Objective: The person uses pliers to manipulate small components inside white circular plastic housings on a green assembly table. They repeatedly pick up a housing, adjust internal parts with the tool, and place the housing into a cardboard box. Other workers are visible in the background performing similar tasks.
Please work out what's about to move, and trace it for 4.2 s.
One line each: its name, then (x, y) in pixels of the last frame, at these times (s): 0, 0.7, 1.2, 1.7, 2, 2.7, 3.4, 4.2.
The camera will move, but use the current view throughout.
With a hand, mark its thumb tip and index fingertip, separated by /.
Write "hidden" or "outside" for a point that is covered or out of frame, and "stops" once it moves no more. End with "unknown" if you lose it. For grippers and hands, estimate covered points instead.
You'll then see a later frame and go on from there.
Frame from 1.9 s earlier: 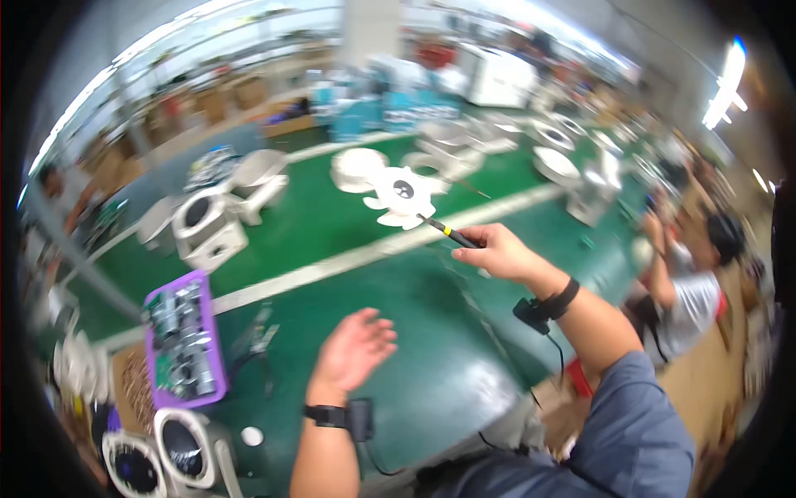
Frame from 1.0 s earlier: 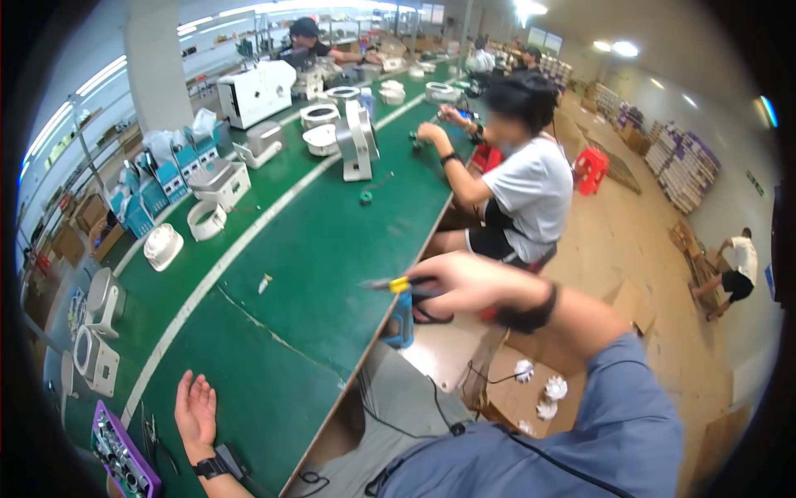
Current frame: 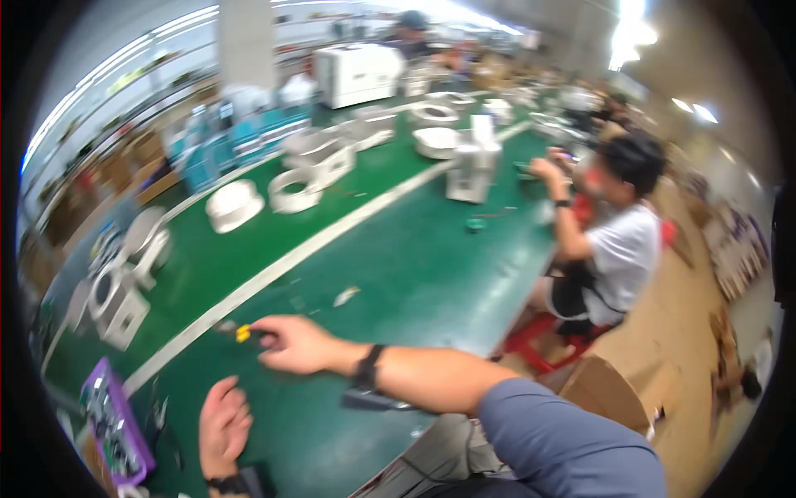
pliers with black and yellow handles: (246, 334) (247, 335) (245, 334) (250, 330) (268, 312) stops
left hand: (235, 408)/(234, 378) (241, 406)/(236, 377) (229, 397)/(224, 378) (210, 385)/(220, 383) outside/(277, 464) outside unknown
right hand: (267, 358)/(258, 326) (271, 356)/(255, 330) (270, 358)/(253, 330) (273, 354)/(258, 327) (275, 341)/(270, 314) stops

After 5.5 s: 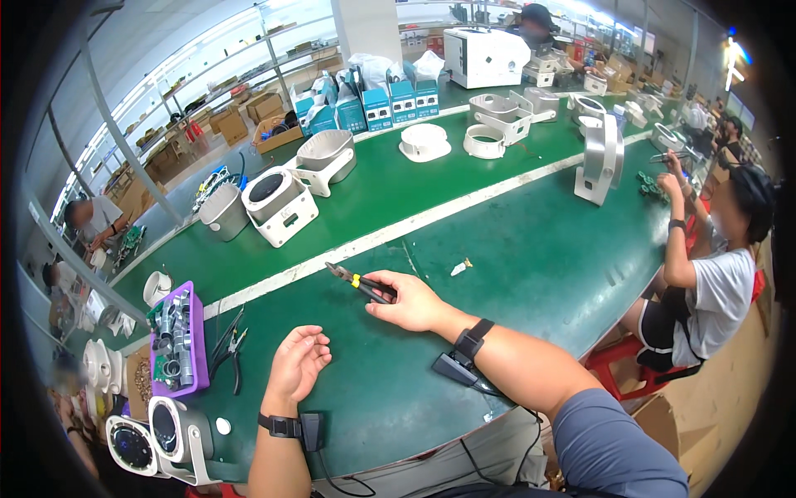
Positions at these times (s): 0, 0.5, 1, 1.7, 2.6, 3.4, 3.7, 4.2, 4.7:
pliers with black and yellow handles: (359, 283) (379, 264) (377, 268) (375, 273) stops
left hand: (311, 338)/(317, 330) (317, 336)/(324, 328) (322, 331)/(330, 324) (327, 329)/(333, 322) (329, 325)/(334, 318) (329, 324)/(334, 319) (332, 332)/(332, 319) (335, 344)/(334, 316) (343, 343)/(339, 317)
right hand: (369, 309)/(365, 281) (378, 304)/(379, 264) (383, 303)/(379, 267) (387, 304)/(380, 269) (390, 301)/(380, 266) stops

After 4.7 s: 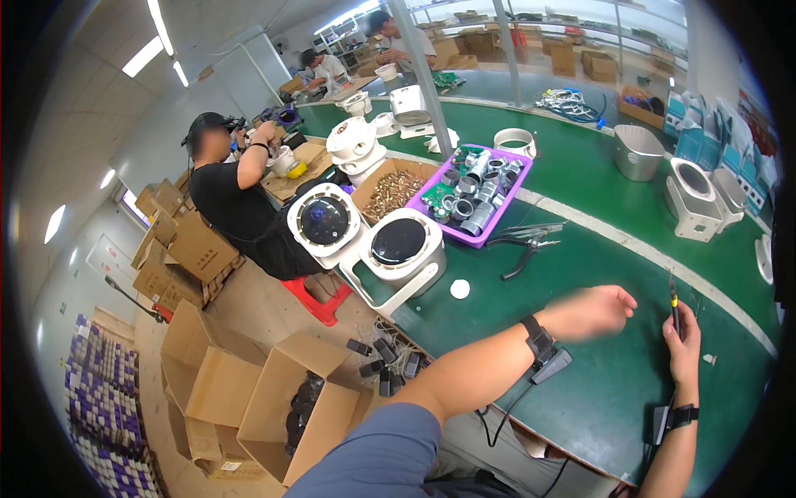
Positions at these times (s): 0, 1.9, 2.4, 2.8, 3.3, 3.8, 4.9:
left hand: (619, 327)/(631, 306) (625, 305)/(621, 293) (619, 312)/(622, 294) (617, 312)/(622, 295) (617, 319)/(626, 296) (608, 321)/(626, 301) (596, 306)/(611, 286)

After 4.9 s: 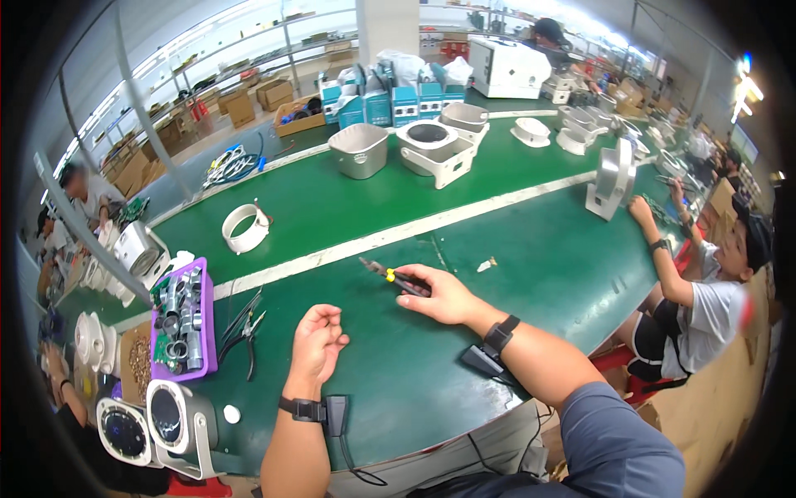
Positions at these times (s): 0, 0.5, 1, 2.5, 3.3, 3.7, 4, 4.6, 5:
pliers with black and yellow handles: (394, 278) (384, 280) (380, 279) (400, 276) (242, 237) (227, 230) (229, 227) (267, 194) (654, 270)
white plastic fan blade: (180, 260) (180, 260) (180, 260) (180, 260) (180, 260) (180, 260) (255, 239) (285, 230) (599, 283)
left hand: (335, 333)/(332, 309) (335, 329)/(328, 308) (323, 336)/(321, 309) (347, 318)/(348, 308) (363, 316)/(361, 305) (358, 313)/(360, 307) (352, 308)/(356, 304) (354, 320)/(355, 307) (336, 322)/(334, 301)
right hand: (398, 304)/(395, 275) (393, 305)/(390, 277) (390, 307)/(387, 278) (406, 299)/(402, 272) (250, 260)/(254, 254) (228, 255)/(240, 240) (232, 249)/(241, 234) (262, 226)/(267, 210) (631, 299)/(636, 282)

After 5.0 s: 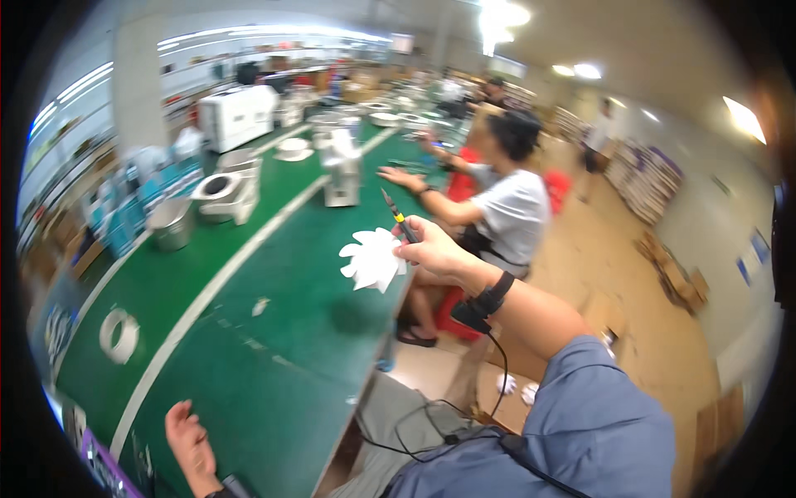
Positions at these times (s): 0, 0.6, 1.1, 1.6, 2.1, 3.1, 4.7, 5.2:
pliers with black and yellow handles: (402, 220) (545, 325) (285, 300) (202, 334) (208, 319) (205, 325) stops
white plastic fan blade: (373, 259) (548, 359) hidden hidden hidden hidden hidden hidden
left hand: (191, 421)/(179, 405) (179, 426)/(168, 406) (180, 426)/(169, 408) (188, 420)/(185, 407) (195, 405)/(190, 398) (195, 404)/(191, 397) unknown
right hand: (393, 256)/(392, 239) (554, 334)/(551, 331) (318, 329)/(293, 298) (206, 363)/(202, 357) (217, 337)/(207, 324) (219, 347)/(207, 331) stops

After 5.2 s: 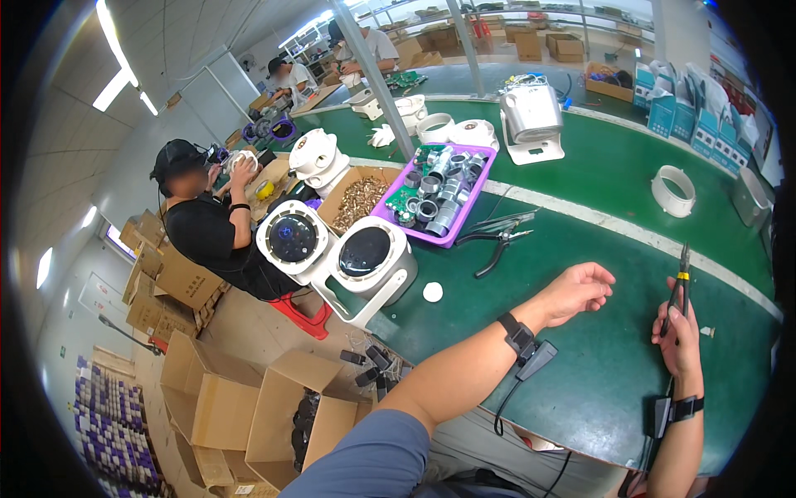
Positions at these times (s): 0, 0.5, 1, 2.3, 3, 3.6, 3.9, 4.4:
pliers with black and yellow handles: (683, 280) (683, 280) (682, 281) (578, 172) (523, 155) (533, 146) (538, 143) (647, 290)
white round motor housing: (474, 136) (474, 136) (474, 136) (474, 136) (474, 136) (474, 136) (498, 130) (577, 221)
left hand: (607, 288)/(611, 281) (607, 288)/(610, 281) (602, 299)/(609, 278) (614, 293)/(616, 290) (619, 293)/(623, 293) (617, 293)/(622, 292) (618, 295)/(622, 292) (555, 223)/(593, 224)
right hand: (673, 308)/(672, 280) (673, 308)/(671, 280) (673, 309)/(671, 281) (605, 202)/(590, 160) (540, 152)/(538, 148) (554, 146)/(550, 141) (559, 146)/(551, 140) (682, 319)/(662, 267)

